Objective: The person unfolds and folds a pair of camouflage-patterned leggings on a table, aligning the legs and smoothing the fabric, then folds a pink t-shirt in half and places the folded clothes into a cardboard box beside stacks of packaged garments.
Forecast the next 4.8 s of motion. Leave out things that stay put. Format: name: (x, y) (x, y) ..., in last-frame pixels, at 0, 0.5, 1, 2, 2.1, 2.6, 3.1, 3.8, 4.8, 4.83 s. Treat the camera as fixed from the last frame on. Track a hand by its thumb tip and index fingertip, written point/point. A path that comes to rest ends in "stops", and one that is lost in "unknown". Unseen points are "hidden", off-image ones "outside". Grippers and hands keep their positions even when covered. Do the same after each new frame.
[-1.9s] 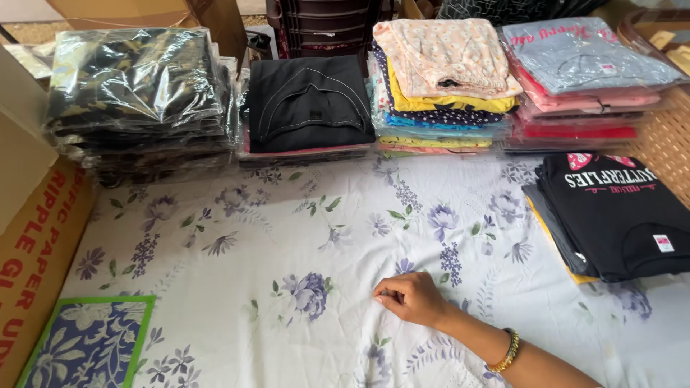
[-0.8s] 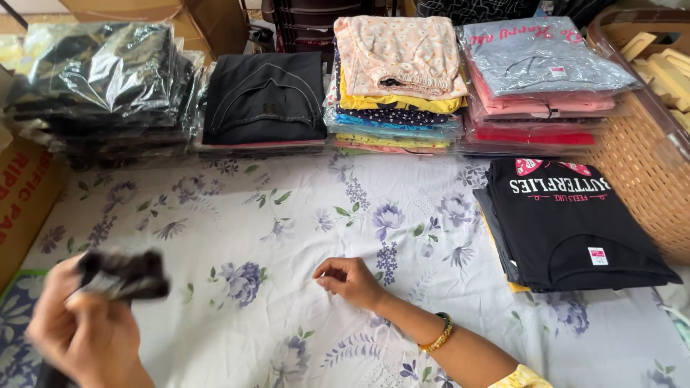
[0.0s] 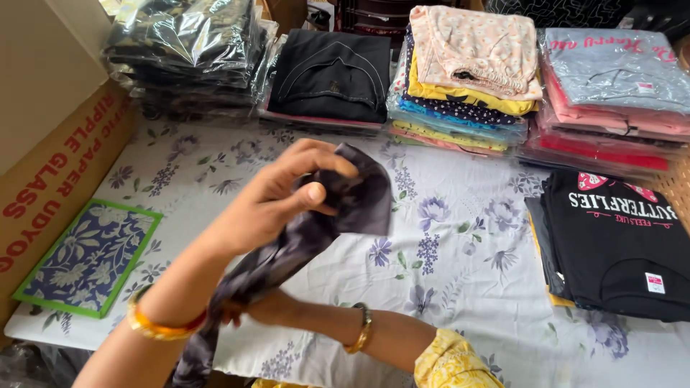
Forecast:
grey-black camouflage leggings: (289, 250) (457, 237) (369, 170) (330, 251) (330, 248) (325, 258) (346, 189) (351, 265) (347, 243) (348, 244)
left hand: (322, 189)/(327, 190) (289, 336)/(307, 314) (159, 105)/(167, 119) (329, 180)/(311, 145) (339, 188)/(323, 151) (329, 188)/(325, 180) (243, 132)/(237, 112) (244, 190)/(223, 163) (211, 254)/(204, 243) (207, 255)/(201, 248)
right hand: (223, 320)/(220, 326) (623, 40)/(612, 7) unknown

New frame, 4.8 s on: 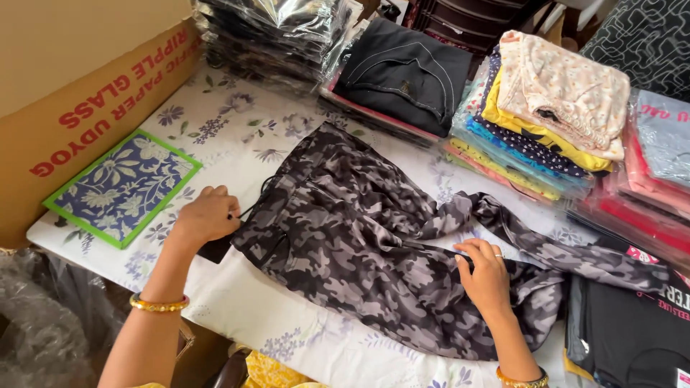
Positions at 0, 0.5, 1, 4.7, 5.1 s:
grey-black camouflage leggings: (379, 250) (389, 252) (392, 251) (402, 242) (407, 250)
left hand: (239, 221)/(235, 212) (268, 175)/(271, 170) (283, 193)/(281, 174) (256, 186)/(253, 186) (341, 167)/(348, 164)

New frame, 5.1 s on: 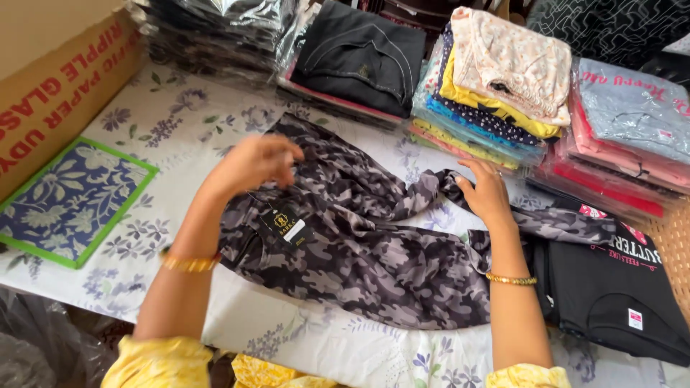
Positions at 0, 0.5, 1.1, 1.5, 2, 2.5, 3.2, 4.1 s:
grey-black camouflage leggings: (367, 235) (360, 224) (365, 243) (360, 237) (358, 236) (351, 234) (353, 214) (364, 232)
left hand: (288, 158)/(295, 154) (280, 114)/(275, 97) (203, 181)/(217, 169) (204, 141)/(203, 142) (197, 144)/(183, 142) (178, 142)/(171, 144) (189, 171)/(178, 171) (226, 227)/(204, 207)
right hand: (457, 176)/(461, 160) (513, 178)/(512, 172) (457, 224)/(451, 207) (497, 229)/(493, 223) (466, 212)/(455, 204) (472, 245)/(468, 240) (541, 196)/(534, 189) (440, 331)/(437, 294)

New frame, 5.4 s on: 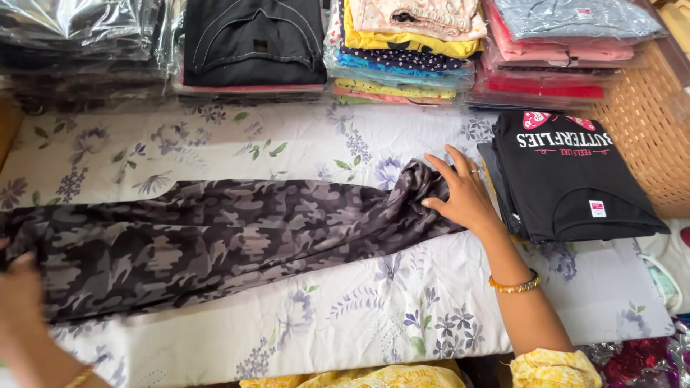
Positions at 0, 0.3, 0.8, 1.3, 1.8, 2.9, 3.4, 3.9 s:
grey-black camouflage leggings: (221, 242) (206, 242) (252, 225) (229, 226) (248, 225) (256, 223) (260, 228) (258, 232)
right hand: (425, 200)/(425, 158) (428, 189)/(421, 158) (460, 191)/(462, 162) (464, 215)/(458, 184) (476, 181)/(483, 173) (481, 176)/(496, 162) (491, 172)/(494, 165) (493, 174)/(506, 158)

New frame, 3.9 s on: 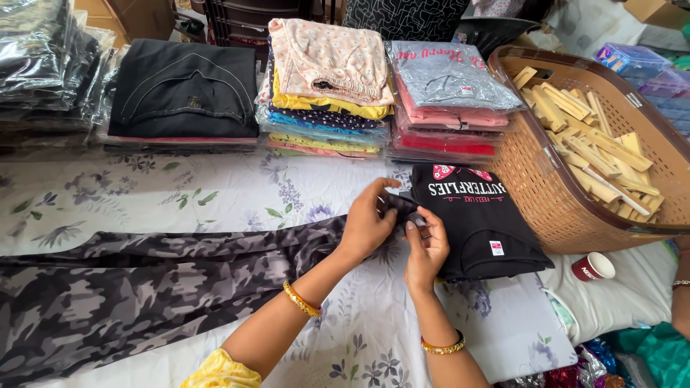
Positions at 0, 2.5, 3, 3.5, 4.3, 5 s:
grey-black camouflage leggings: (172, 289) (225, 280) (239, 283) (216, 177) (93, 278) (162, 264)
left hand: (396, 217)/(399, 186) outside unknown

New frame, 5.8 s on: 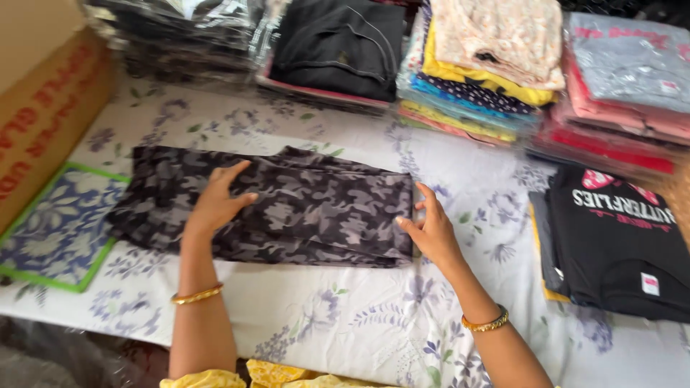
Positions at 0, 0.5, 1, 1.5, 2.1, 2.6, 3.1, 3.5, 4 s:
grey-black camouflage leggings: (275, 209) (351, 224) (349, 232) (352, 225) (369, 230) (297, 225) (290, 208) (290, 199) (363, 160)
left hand: (253, 198)/(245, 161) (320, 227)/(330, 191) (275, 213)/(267, 176) (312, 212)/(299, 172) (356, 202)/(369, 198) (303, 187)/(303, 184) (245, 189)/(216, 185) (252, 161)/(255, 165) (375, 215)/(376, 187)
right hand: (397, 222)/(414, 187) (477, 236)/(482, 200) (419, 240)/(424, 202) (415, 240)/(421, 202) (446, 244)/(459, 201) (323, 211)/(327, 157) (405, 229)/(414, 191) (425, 239)/(431, 203) (455, 231)/(460, 205)

